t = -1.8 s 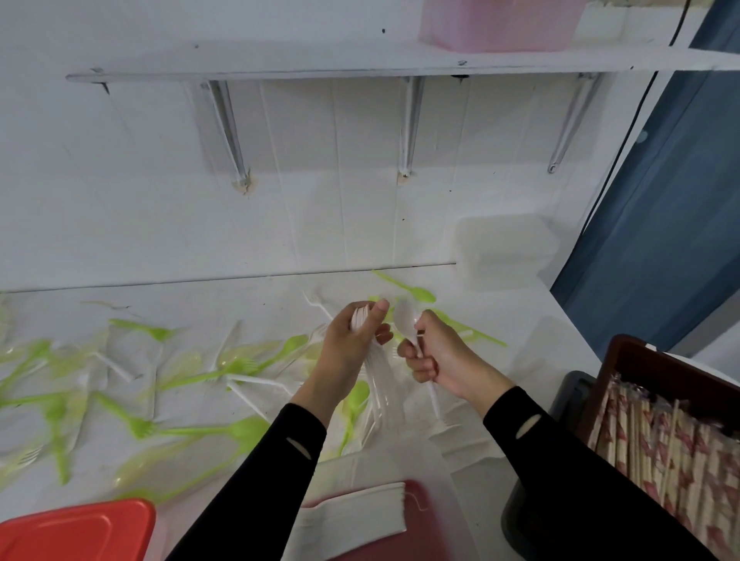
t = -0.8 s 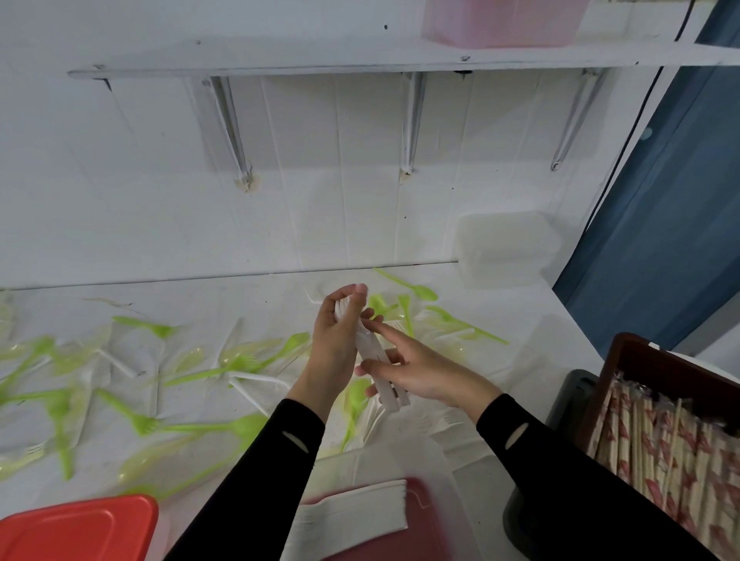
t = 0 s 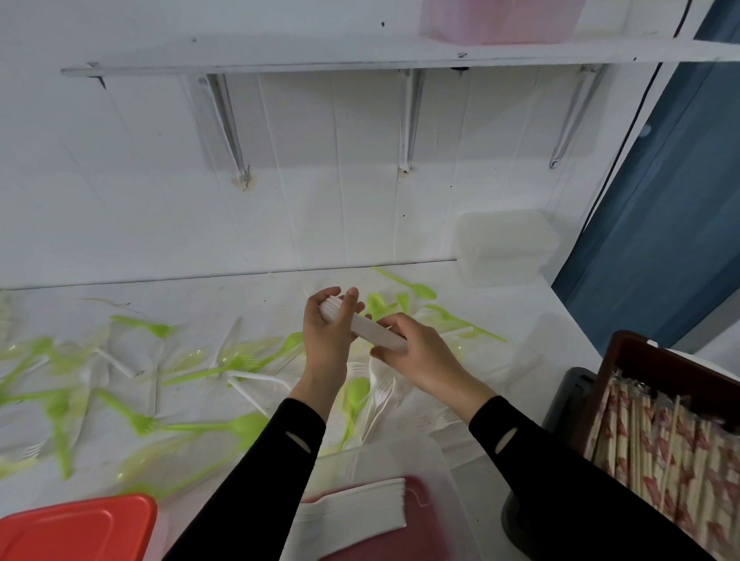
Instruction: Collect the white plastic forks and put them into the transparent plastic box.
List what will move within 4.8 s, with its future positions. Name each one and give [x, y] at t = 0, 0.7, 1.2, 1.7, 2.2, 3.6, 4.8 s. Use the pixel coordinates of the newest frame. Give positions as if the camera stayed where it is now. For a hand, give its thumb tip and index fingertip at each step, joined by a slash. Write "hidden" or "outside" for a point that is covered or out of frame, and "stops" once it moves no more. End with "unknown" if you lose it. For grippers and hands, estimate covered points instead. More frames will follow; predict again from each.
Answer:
stack of white plastic spoons: [362, 325] [356, 312] outside outside outside hidden hidden
left hand: [356, 292]/[342, 291] [312, 310]/[332, 313] [291, 466]/[306, 465] [295, 467]/[308, 464] [188, 417]/[215, 427] outside outside
right hand: [370, 351]/[377, 324] [369, 323]/[365, 315] outside outside/[333, 535] [204, 484]/[223, 483] outside outside

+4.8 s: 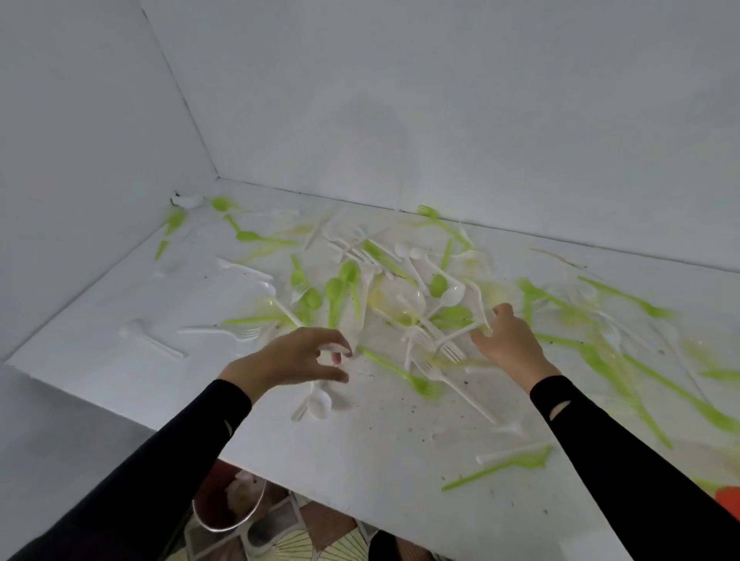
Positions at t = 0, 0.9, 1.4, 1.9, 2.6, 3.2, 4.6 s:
bunch of white plastic spoons: [320, 376] [348, 360] [411, 301] [412, 275] [425, 305] [405, 265] [369, 287]
small bunch of white plastic spoons: [481, 315] [517, 321] [461, 303] [490, 281] [472, 281] [493, 272] [469, 327]
left hand: [347, 376]/[350, 354] [381, 344]/[372, 334] [424, 290]/[401, 293] [420, 254]/[411, 260] [431, 290]/[415, 281] [404, 232]/[401, 236] [370, 278]/[360, 282]
right hand: [474, 331]/[495, 318] [502, 275]/[518, 288] [449, 285]/[466, 295] [478, 253]/[488, 262] [465, 274]/[469, 276] [477, 263]/[486, 263] [479, 325]/[476, 321]

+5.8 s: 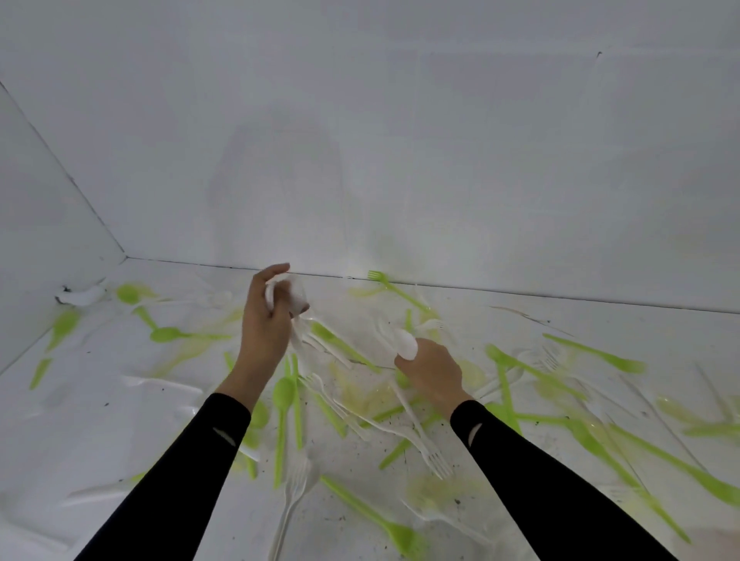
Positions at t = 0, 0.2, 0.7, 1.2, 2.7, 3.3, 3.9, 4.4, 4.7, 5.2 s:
bunch of white plastic spoons: [294, 326] [289, 346] [383, 371] [309, 409] [202, 431] [427, 391] outside outside outside outside
small bunch of white plastic spoons: [406, 353] [426, 355] [429, 417] [389, 362] [426, 368] [596, 463] outside outside outside outside
left hand: [283, 281]/[289, 271] [298, 290]/[291, 303] [374, 338]/[374, 333] [307, 354]/[314, 353] [207, 414]/[182, 416] [398, 295]/[416, 309] outside outside outside outside
right hand: [397, 357]/[406, 355] [407, 355]/[420, 361] [417, 398]/[426, 394] [386, 354]/[387, 350] [395, 352]/[404, 367] [529, 410]/[549, 418] outside outside outside outside

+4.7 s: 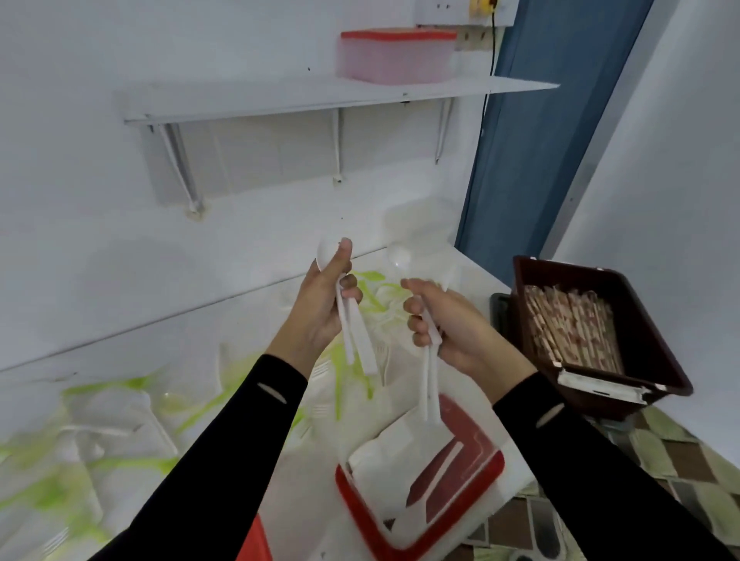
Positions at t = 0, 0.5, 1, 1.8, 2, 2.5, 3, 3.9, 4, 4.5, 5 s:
bunch of white plastic spoons: [348, 310] [382, 288] [374, 309] [364, 308] [380, 315] [396, 320] [381, 317] [389, 307] [387, 308] [370, 299] [365, 294]
small bunch of white plastic spoons: [430, 338] [443, 290] [418, 301] [404, 290] [415, 296] [410, 301] [401, 276] hidden hidden hidden hidden
left hand: [349, 240]/[345, 253] [374, 253]/[361, 252] [355, 279]/[346, 279] [351, 268]/[350, 272] [389, 269]/[382, 278] [399, 283]/[404, 290] [369, 286]/[371, 278] [373, 263]/[375, 274] [372, 262]/[368, 269] [345, 266]/[345, 271] [366, 271]/[344, 265]
right hand: [404, 283]/[400, 287] [412, 249]/[414, 254] [384, 276]/[381, 276] [399, 256]/[393, 269] [396, 252]/[399, 272] [391, 256]/[381, 273] [399, 271]/[399, 271] [382, 290]/[369, 278] [382, 293]/[368, 279] [379, 326]/[357, 283] [380, 309]/[370, 289]

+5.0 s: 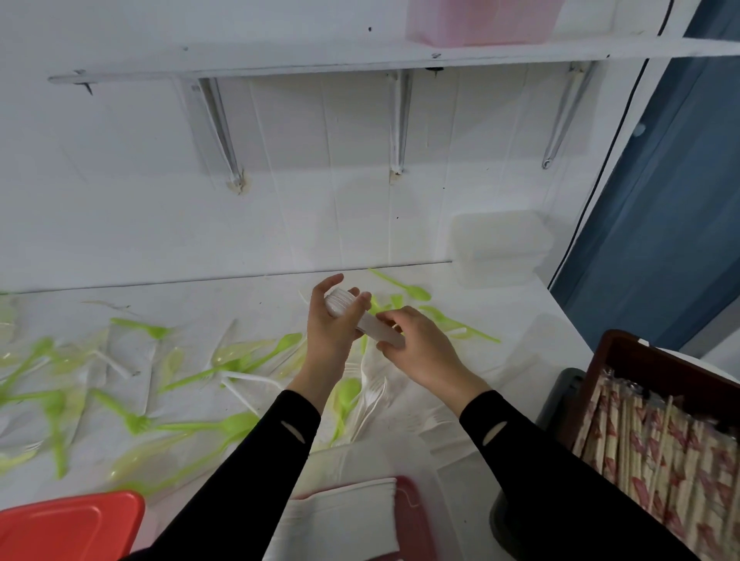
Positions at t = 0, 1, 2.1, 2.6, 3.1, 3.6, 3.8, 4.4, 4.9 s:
bunch of white plastic spoons: [363, 319] [360, 326] outside outside outside outside outside outside outside
left hand: [366, 293]/[347, 278] [330, 528]/[328, 516] [293, 550]/[302, 547] [281, 537]/[299, 547] [296, 556]/[302, 552] [299, 553]/[301, 521] outside/[274, 534] outside/[272, 501] outside/[295, 496]
right hand: [378, 342]/[378, 313] [359, 344]/[359, 330] outside outside outside outside outside outside/[326, 509] outside/[343, 501]

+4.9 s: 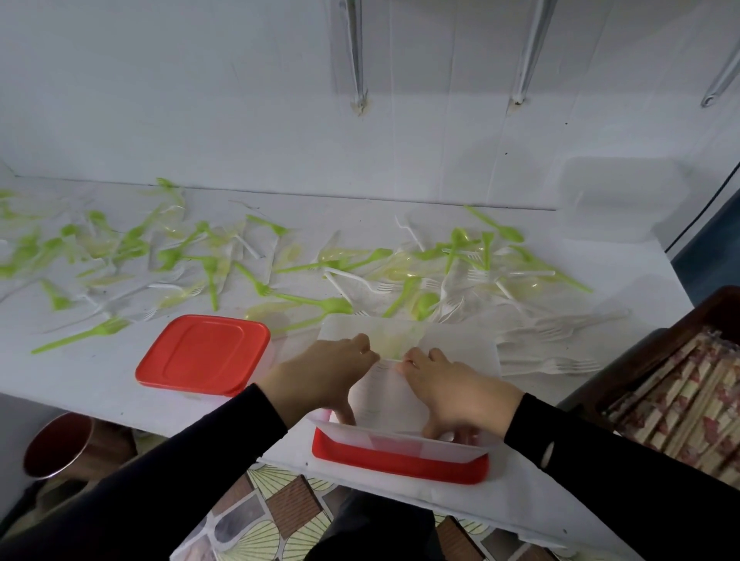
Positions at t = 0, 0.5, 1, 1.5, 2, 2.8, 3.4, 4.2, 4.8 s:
white plastic spoon: hidden hidden hidden hidden hidden hidden hidden [39, 171] [3, 168]
left hand: [348, 423]/[374, 358] [350, 423]/[368, 361] [245, 294]/[246, 296] [5, 327]/[16, 331] outside outside outside outside outside
right hand: [432, 433]/[410, 375] [426, 434]/[403, 371] [243, 300]/[250, 306] [19, 327]/[30, 331] outside outside [0, 210]/outside [51, 177]/[47, 171] [12, 151]/[4, 141]

